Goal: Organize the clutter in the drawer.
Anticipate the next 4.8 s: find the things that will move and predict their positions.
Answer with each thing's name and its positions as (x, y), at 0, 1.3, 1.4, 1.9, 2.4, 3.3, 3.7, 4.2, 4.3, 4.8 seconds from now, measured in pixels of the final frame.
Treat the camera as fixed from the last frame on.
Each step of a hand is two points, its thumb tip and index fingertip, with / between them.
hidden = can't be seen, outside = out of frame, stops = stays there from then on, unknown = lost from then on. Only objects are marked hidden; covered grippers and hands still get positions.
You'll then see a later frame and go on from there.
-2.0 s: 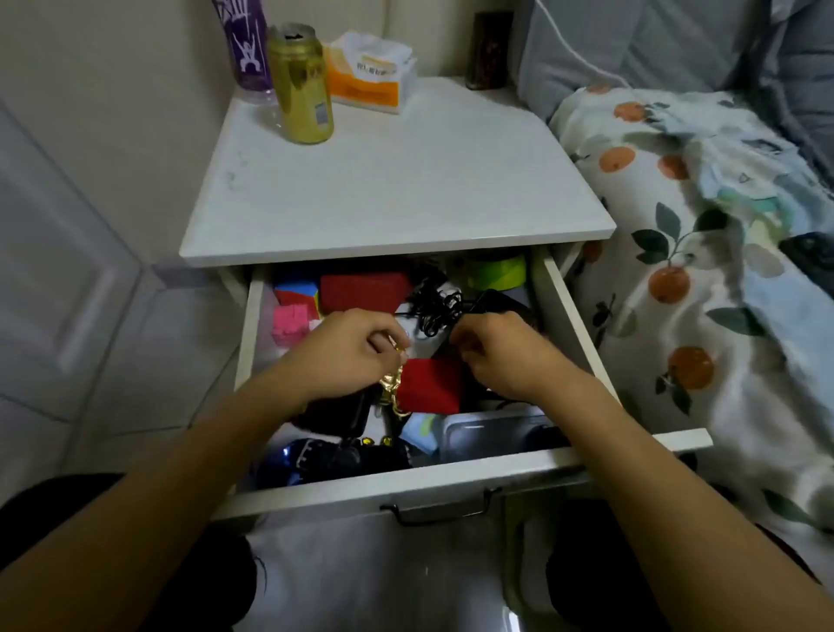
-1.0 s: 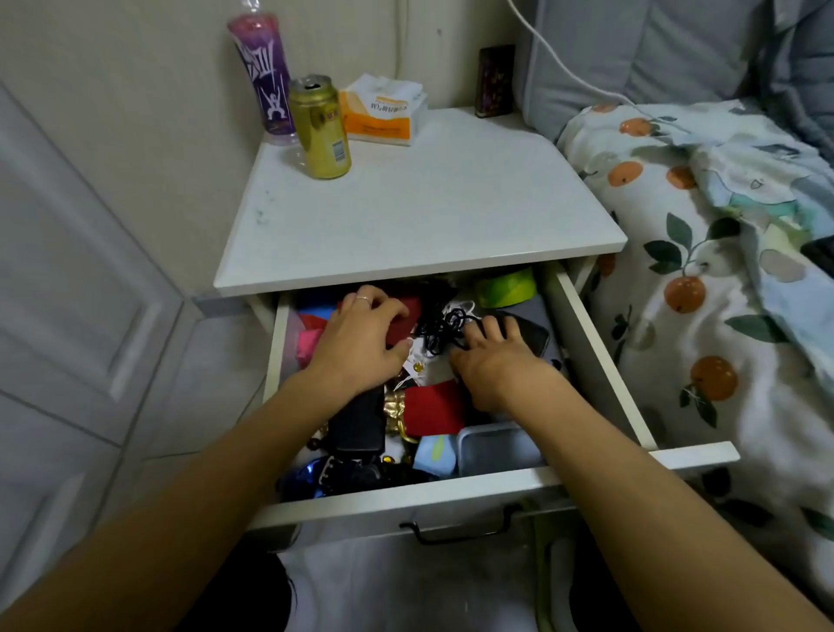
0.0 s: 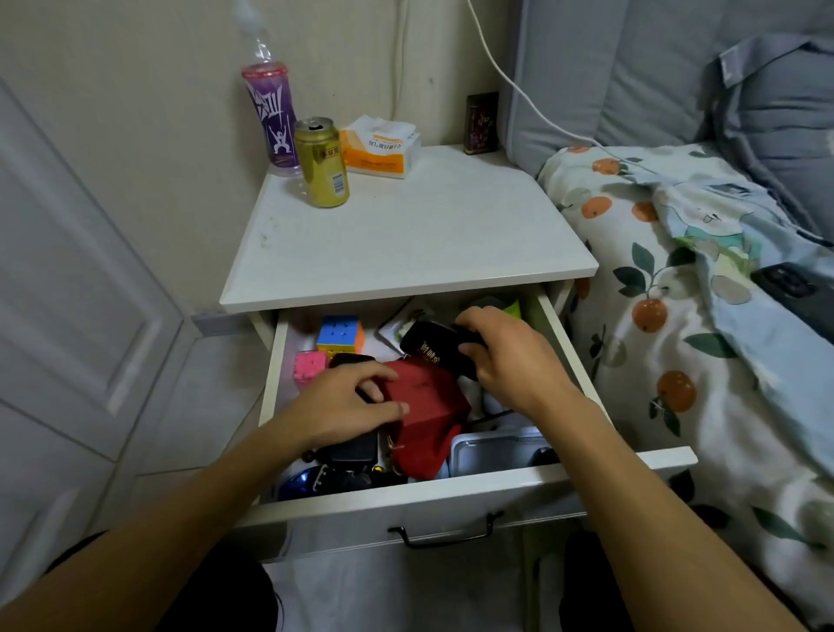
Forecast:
red gift box: (426, 394) (399, 421) stops
black smartphone: (440, 347) (421, 362) (413, 366) (457, 336) (402, 346) (410, 335) (402, 337) (442, 334) (461, 335) (493, 335)
multicolored puzzle cube: (340, 336) (330, 424) (315, 458) stops
tangled black cable: (432, 364) (432, 364) (432, 364) (432, 364) (432, 364) (432, 364) (432, 364) (432, 364) (432, 364) (457, 370)
left hand: (404, 404)/(397, 390) (351, 415)/(361, 388) (364, 402)/(353, 404) (415, 352)/(422, 337) (366, 347)/(349, 329) (372, 376)/(365, 363) (361, 339)/(340, 334) (394, 357)/(411, 328) (413, 357)/(430, 326) (453, 359)/(457, 370)
right hand: (461, 342)/(455, 324) (466, 370)/(447, 353) (462, 373)/(440, 356) (489, 351)/(475, 333) (446, 360)/(427, 345) (457, 353)/(443, 348) (451, 355)/(436, 351) (474, 353)/(462, 343) (492, 355)/(471, 329) (525, 351)/(511, 346)

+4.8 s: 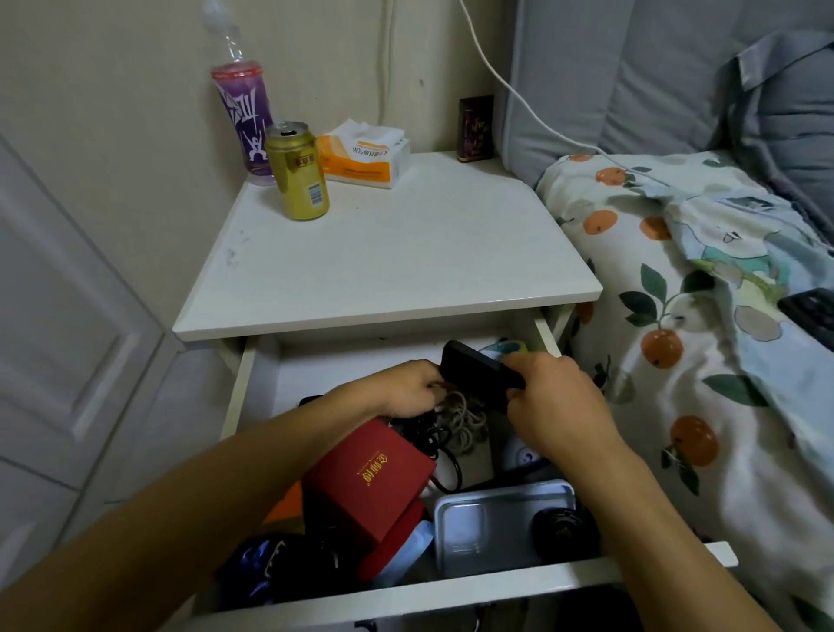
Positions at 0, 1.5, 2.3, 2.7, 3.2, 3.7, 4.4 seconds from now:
red gift box: (369, 480) (369, 480) (369, 480) (383, 508) (376, 494) (377, 424) (358, 384)
black smartphone: (481, 375) (348, 363) (319, 365) stops
green tape roll: (503, 351) (503, 351) (503, 351) (489, 369) (489, 379) (489, 379) (509, 378)
tangled black cable: (427, 435) (353, 410) (402, 436) (418, 451) stops
left hand: (441, 389)/(445, 402) (335, 379)/(354, 351) (393, 397)/(398, 399) (423, 455)/(428, 435) (373, 452)/(372, 429) (377, 414)/(370, 398) (354, 365)/(354, 373)
right hand: (519, 388)/(504, 381) (383, 406)/(387, 402) (445, 409)/(428, 389) (493, 417)/(473, 366) (421, 454)/(424, 444) (399, 420)/(409, 421) (429, 396)/(434, 377)

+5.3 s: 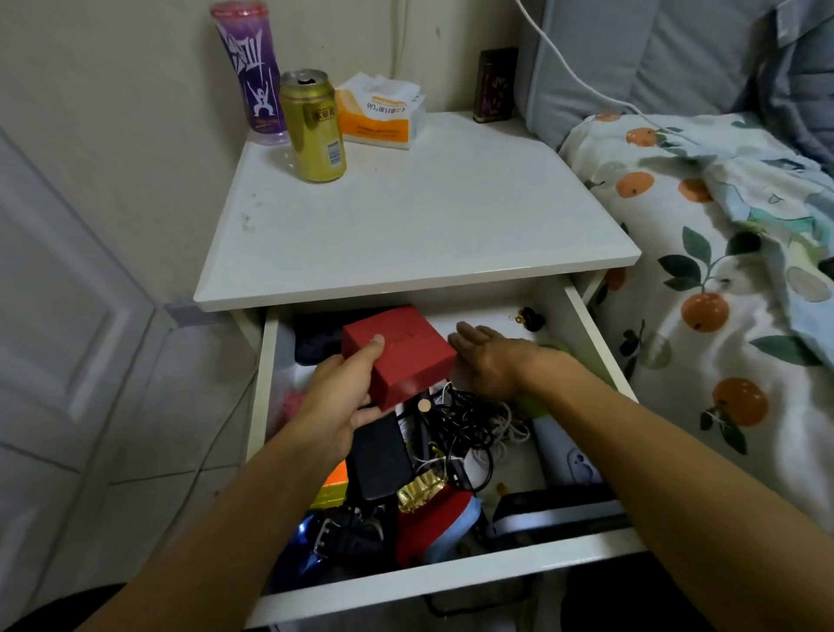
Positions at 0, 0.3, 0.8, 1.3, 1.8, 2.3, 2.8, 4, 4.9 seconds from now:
red gift box: (399, 354) (444, 339) (468, 323) (454, 319) stops
flat black phone: (379, 456) (379, 456) (379, 456) (379, 456) (379, 456) (379, 456) (374, 424) stops
light blue phone case: (558, 519) (558, 519) (558, 519) (558, 519) (558, 519) (558, 519) (558, 519) (536, 516) (506, 392)
left hand: (382, 336)/(379, 342) (428, 318)/(420, 325) (466, 359)/(443, 312) (443, 344)/(429, 305) (440, 350)/(424, 310) (434, 352)/(428, 318) (343, 409)/(359, 373) (483, 468)/(492, 453) (442, 341)/(456, 345)
right hand: (458, 376)/(450, 334) (495, 384)/(507, 379) (508, 358)/(499, 349) (509, 348)/(483, 320) (512, 356)/(484, 339) (503, 345)/(488, 328) (395, 409)/(389, 388) (513, 494)/(515, 475) (530, 393)/(532, 366)

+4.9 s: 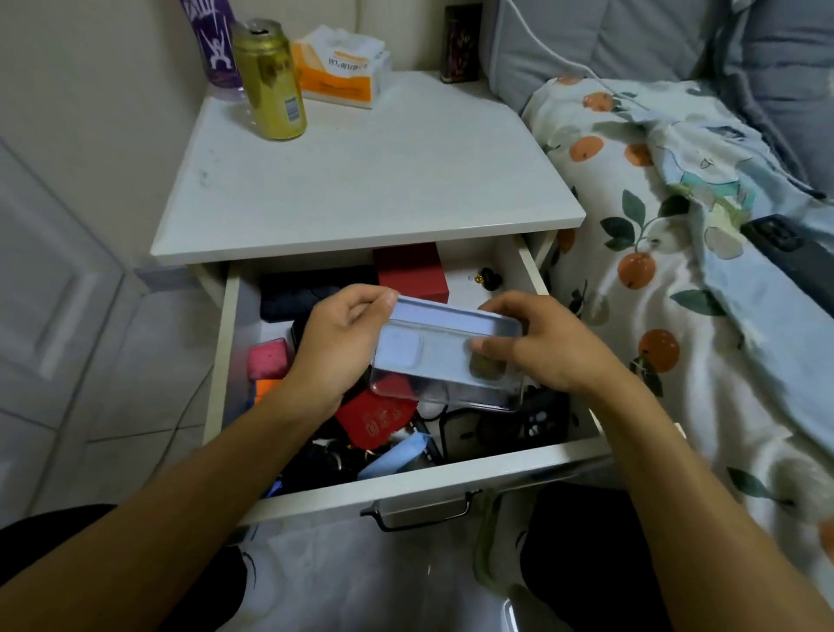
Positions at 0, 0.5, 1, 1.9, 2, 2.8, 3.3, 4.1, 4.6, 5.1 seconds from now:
light blue phone case: (446, 339) (343, 311) (319, 305) (326, 281) (324, 282) (315, 283) (312, 281) (306, 288) stops
clear phone case: (446, 375) (408, 323) (406, 314) (401, 306) (396, 292) (384, 292) (378, 289) (319, 286) stops
left hand: (391, 294)/(403, 297) (300, 299)/(311, 296) (324, 322)/(340, 308) (329, 299)/(328, 284) (328, 301)/(325, 282) (296, 312)/(324, 299) (329, 309)/(339, 269) (299, 309)/(328, 297) (320, 310)/(356, 281) (327, 303)/(353, 284)
right hand: (471, 341)/(475, 317) (478, 313)/(458, 304) (467, 312)/(452, 306) (458, 302)/(450, 302) (454, 296)/(446, 301) (435, 286)/(430, 289) (423, 287)/(413, 284) (388, 292)/(390, 301) (384, 297)/(382, 306) (383, 300)/(383, 309)

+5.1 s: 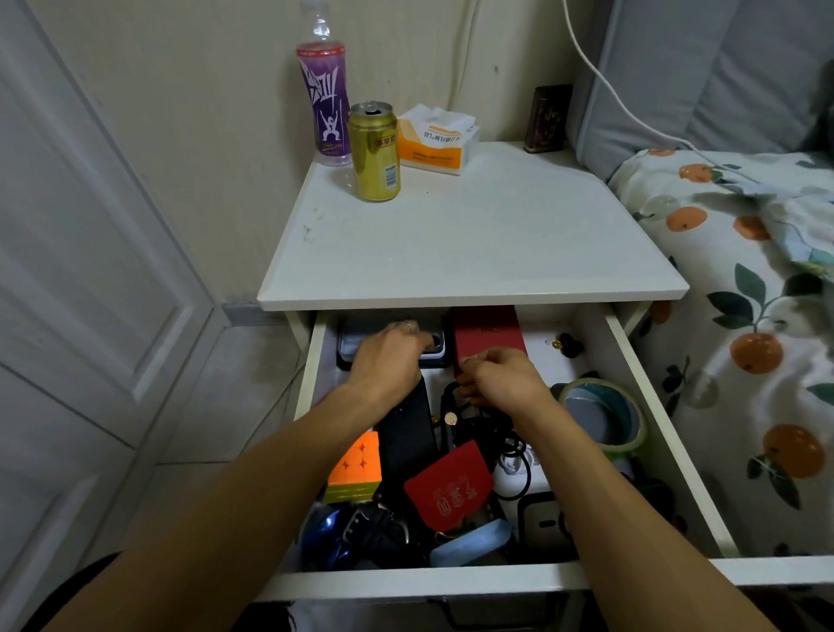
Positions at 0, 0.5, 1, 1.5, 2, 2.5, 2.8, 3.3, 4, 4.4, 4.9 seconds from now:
red drawstring pouch: (450, 486) (450, 486) (450, 486) (450, 486) (450, 486) (450, 486) (450, 486) (450, 486) (430, 457) (437, 452) (419, 468)
black phone case with ring: (545, 523) (545, 523) (545, 523) (569, 514) (527, 397) (429, 362) (402, 331) (396, 329) (387, 330) stops
small light blue packet: (470, 543) (470, 543) (470, 543) (470, 543) (470, 543) (470, 543) (470, 543) (470, 543) (471, 542) (501, 482) (464, 476)
left hand: (403, 357)/(429, 339) (430, 355)/(448, 335) (414, 359)/(445, 334) (526, 438)/(542, 437) (484, 373)/(488, 369) (433, 386)/(445, 376) (391, 356)/(408, 338) (381, 360)/(402, 331) (418, 454)/(440, 451) (433, 451)/(449, 436) (385, 547)/(384, 521)
right hand: (463, 360)/(462, 370) (463, 360)/(463, 370) (474, 363)/(471, 369) (594, 501)/(564, 474) (578, 384)/(574, 374) (474, 359)/(471, 369) (476, 356)/(472, 365) (470, 375)/(461, 378) (496, 542)/(475, 498) (503, 467)/(524, 487) (465, 452)/(467, 430)

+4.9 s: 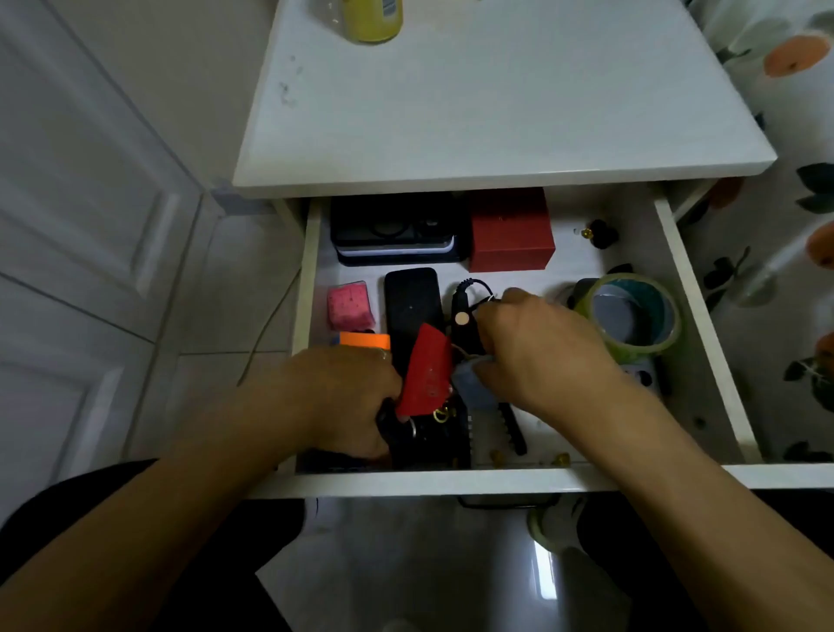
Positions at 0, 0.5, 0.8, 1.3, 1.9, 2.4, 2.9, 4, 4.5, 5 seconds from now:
red drawstring pouch: (426, 373) (429, 409) (427, 406) (516, 412) (542, 417) stops
multicolored puzzle cube: (365, 343) (365, 343) (365, 343) (372, 338) (380, 334) (388, 392) (365, 404) stops
small pink cube: (349, 305) (349, 305) (349, 305) (349, 305) (352, 280) (356, 331) (373, 345) (349, 337) hidden hidden
flat black phone: (413, 310) (413, 310) (413, 310) (413, 310) (413, 310) (413, 310) (411, 338) (414, 340) hidden hidden
green tape roll: (627, 317) (627, 317) (627, 317) (627, 317) (627, 317) (627, 317) (627, 317) (604, 314) (650, 332) (658, 335)
small light blue packet: (474, 386) (514, 422) (540, 445) (540, 445) hidden hidden hidden hidden hidden hidden
black wristwatch: (395, 424) (380, 392) (368, 428) (420, 396) (480, 410) stops
left hand: (394, 446)/(392, 422) (376, 402)/(391, 387) (379, 432)/(384, 433) (400, 351)/(407, 359) (398, 351)/(397, 303) (422, 428)/(411, 362) (369, 347)/(371, 333) (527, 336)/(544, 337) (575, 240)/(600, 215) (548, 314)/(587, 312)
right hand: (476, 358)/(478, 335) (457, 394)/(447, 408) (459, 373)/(448, 375) (476, 380)/(500, 389) (445, 364)/(434, 359) (446, 330)/(467, 331) (385, 307)/(431, 289) (630, 353)/(612, 322) (687, 365)/(653, 334) (698, 371)/(669, 354)

